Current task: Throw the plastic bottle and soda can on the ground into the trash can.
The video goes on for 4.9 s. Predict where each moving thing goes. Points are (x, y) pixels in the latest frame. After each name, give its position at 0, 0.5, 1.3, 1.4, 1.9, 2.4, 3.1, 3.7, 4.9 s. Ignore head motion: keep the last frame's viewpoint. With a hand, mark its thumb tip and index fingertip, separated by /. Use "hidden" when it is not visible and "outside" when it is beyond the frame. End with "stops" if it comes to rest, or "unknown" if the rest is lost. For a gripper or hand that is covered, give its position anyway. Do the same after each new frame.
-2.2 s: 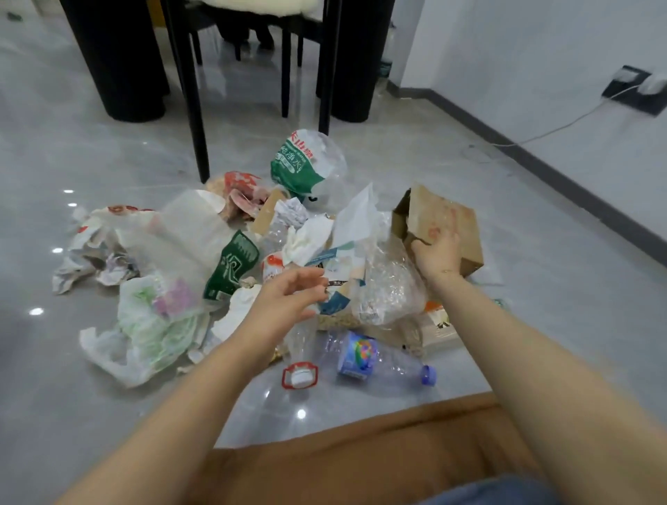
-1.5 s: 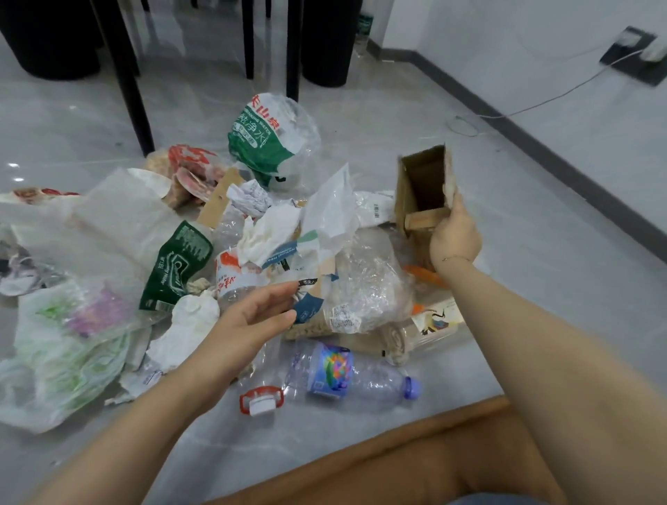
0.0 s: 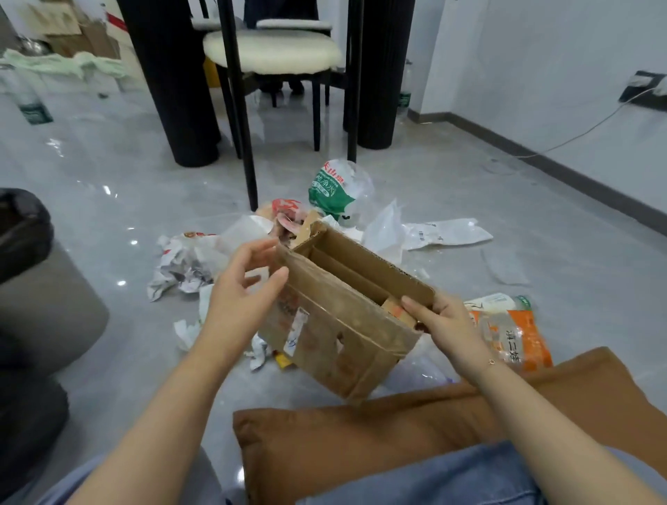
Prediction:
small cardboard box: (339, 312) (328, 356) (332, 350) (336, 350) (323, 376) (327, 369) (340, 347) (346, 348) (334, 349)
orange and clear snack packet: (511, 338) (511, 338) (511, 338) (511, 338) (511, 338) (511, 338) (513, 356) (529, 285) (353, 297)
left hand: (285, 268)/(285, 244) (285, 388)/(301, 332) (300, 401)/(301, 287) (308, 401)/(320, 290) (295, 419)/(304, 329) (319, 409)/(317, 320) (333, 390)/(324, 299) (359, 322)/(352, 292) (298, 312)/(295, 277)
right hand: (402, 300)/(395, 298) (378, 322)/(371, 321) (379, 322)/(372, 322) (381, 324)/(374, 325) (378, 326)/(378, 297) (389, 328)/(384, 312) (460, 353)/(499, 335) (538, 288)/(535, 279) (357, 293)/(357, 278)

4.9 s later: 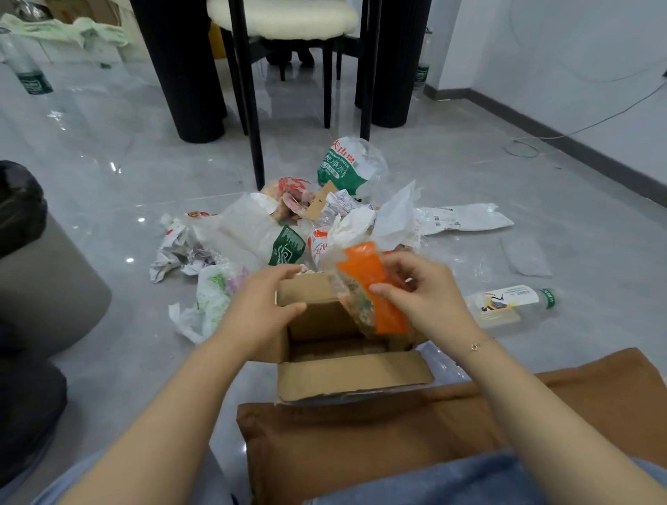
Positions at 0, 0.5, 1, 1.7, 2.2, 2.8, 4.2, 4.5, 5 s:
small cardboard box: (344, 344) (346, 344) (350, 363) (347, 369) stops
orange and clear snack packet: (367, 289) (342, 348) stops
clear plastic bag: (448, 260) (448, 260) (434, 288) (437, 207) (300, 247) (369, 322) (364, 320) (361, 316) (352, 298)
left hand: (306, 303)/(303, 265) (301, 311)/(302, 276) (298, 324)/(319, 304) (342, 279)/(333, 258) (296, 258)/(305, 258) (348, 272)/(334, 280) (316, 280)/(314, 271) (291, 242)/(319, 272) (332, 290)/(323, 259)
right hand: (371, 285)/(372, 268) (338, 311)/(326, 304) (430, 326)/(445, 290) (474, 240)/(482, 227) (371, 315)/(362, 315) (367, 277)/(365, 263) (387, 286)/(387, 258) (401, 275)/(400, 260) (413, 259)/(385, 256)

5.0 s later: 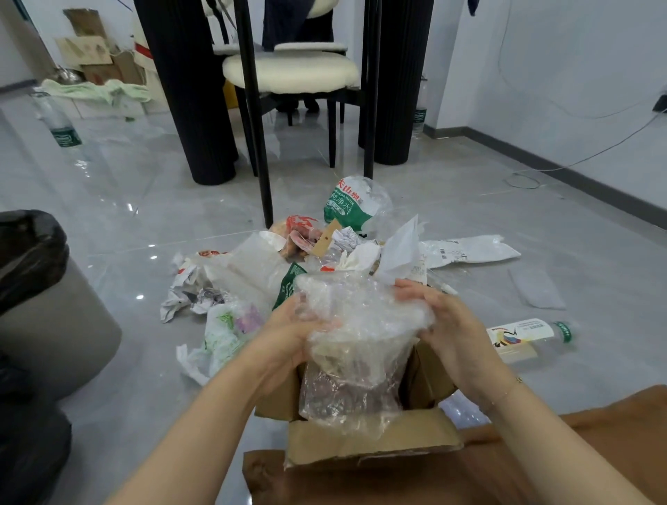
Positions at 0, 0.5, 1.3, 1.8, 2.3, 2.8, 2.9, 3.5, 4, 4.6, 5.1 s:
clear plastic bag: (360, 338) (364, 332) (336, 304) (275, 287) outside (20, 288) (13, 286) (86, 292) stops
bubble wrap with green label: (255, 271) (255, 271) (255, 271) (255, 271) (255, 271) (255, 271) (255, 271) (255, 271) (255, 271) (258, 276) (281, 258)
gray trash can with black liner: (47, 302) (47, 302) (47, 302) (47, 302) (47, 302) (47, 302) outside (19, 292) (95, 304) stops
left hand: (340, 330)/(330, 298) (355, 323)/(336, 305) (321, 316)/(336, 308) (280, 288)/(276, 300) outside (8, 297)/(16, 290) (9, 287)/(15, 289) (52, 302)/(25, 327) (228, 328)/(233, 315) (260, 304)/(255, 314) (258, 231)/(251, 236)
right hand: (419, 298)/(391, 295) (383, 328)/(394, 290) (384, 348)/(353, 334) (318, 350)/(302, 313) (54, 278)/(36, 257) (3, 288)/outside (1, 289)/outside (94, 300)/(85, 290) (266, 309)/(251, 297) (317, 360)/(304, 344) (333, 327)/(336, 288)

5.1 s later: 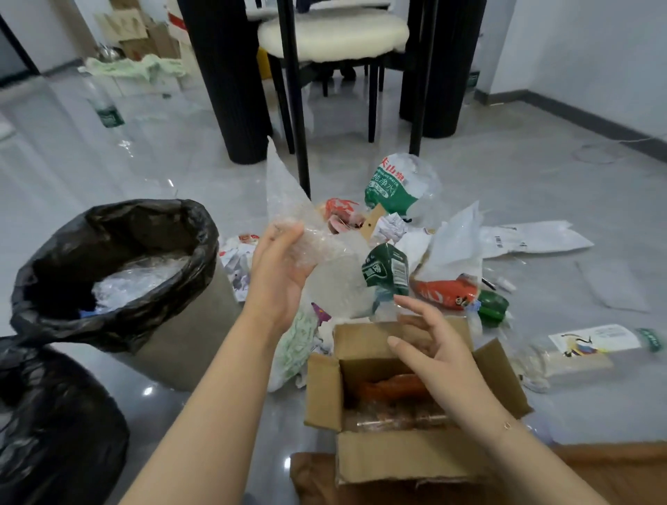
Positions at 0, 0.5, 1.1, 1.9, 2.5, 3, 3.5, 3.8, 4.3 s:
bubble wrap with green label: (328, 255) (378, 273) (413, 263) (402, 277) (421, 317) (441, 280) (424, 291) (428, 283) (444, 356)
left hand: (305, 227)/(298, 233) (333, 264)/(350, 252) (347, 274)/(325, 257) (397, 278)/(396, 256) (396, 310)/(381, 293) (349, 288)/(360, 280) (392, 263)/(369, 263) (420, 272)/(385, 208) (456, 365)/(427, 295)
right hand: (388, 337)/(392, 293) (409, 358)/(464, 252) (492, 298)/(476, 288) (451, 317)/(444, 272) (484, 301)/(462, 296) (522, 346)/(484, 314) (467, 310)/(493, 271) (480, 302)/(499, 269) (470, 318)/(467, 283)

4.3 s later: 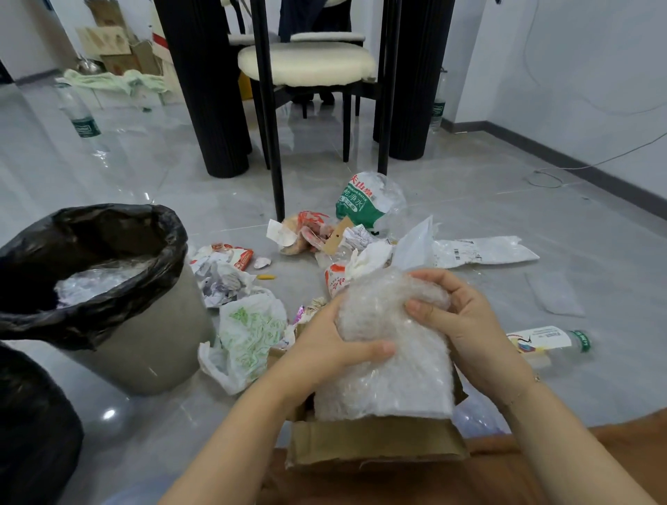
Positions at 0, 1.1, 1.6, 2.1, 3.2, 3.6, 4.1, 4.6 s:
bubble wrap with green label: (386, 344) (77, 220) (122, 276) (106, 260) stops
gray trash can with black liner: (109, 297) (86, 283) (106, 276) (113, 288) stops
white plastic bag with green print: (245, 338) (245, 338) (245, 338) (245, 338) (269, 252) (384, 294) (394, 326) (382, 346)
left hand: (394, 350)/(375, 291) (55, 294)/outside (62, 297)/outside (22, 269)/outside (253, 271)/(250, 275) (340, 289)/(335, 271) (407, 348)/(380, 299) (387, 358)/(388, 331)
right hand: (406, 307)/(404, 278) (98, 212)/(79, 196) (142, 302)/(139, 314) (127, 222)/(108, 219) (344, 325)/(325, 307) (397, 326)/(405, 291) (415, 322)/(408, 304) (380, 382)/(384, 308)

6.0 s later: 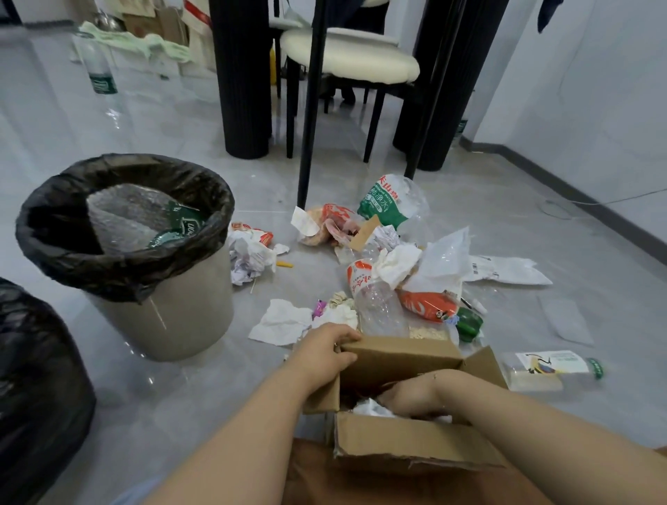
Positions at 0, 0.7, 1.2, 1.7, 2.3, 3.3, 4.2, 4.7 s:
white plastic bag with green print: (377, 409) (418, 405) stops
crumpled white tissue: (338, 317) (338, 317) (336, 326) (391, 283) (400, 311) (446, 305) (425, 314) (420, 316)
crumpled printed paper: (309, 336) (309, 336) (309, 336) (309, 336) (314, 327) (420, 305) (406, 304) (401, 308)
left hand: (356, 352)/(364, 335) (316, 316)/(318, 310) (318, 318)/(313, 324) (386, 286)/(384, 281) (306, 346)/(312, 314) (425, 326)/(432, 285) (316, 333)/(322, 326) (352, 339)/(332, 340)
right hand: (381, 412)/(374, 413) (409, 337)/(398, 324) (400, 336)/(389, 324) (388, 317)/(396, 278) (408, 314)/(418, 308) (446, 295)/(443, 297) (430, 304)/(423, 304) (422, 305)/(418, 305)

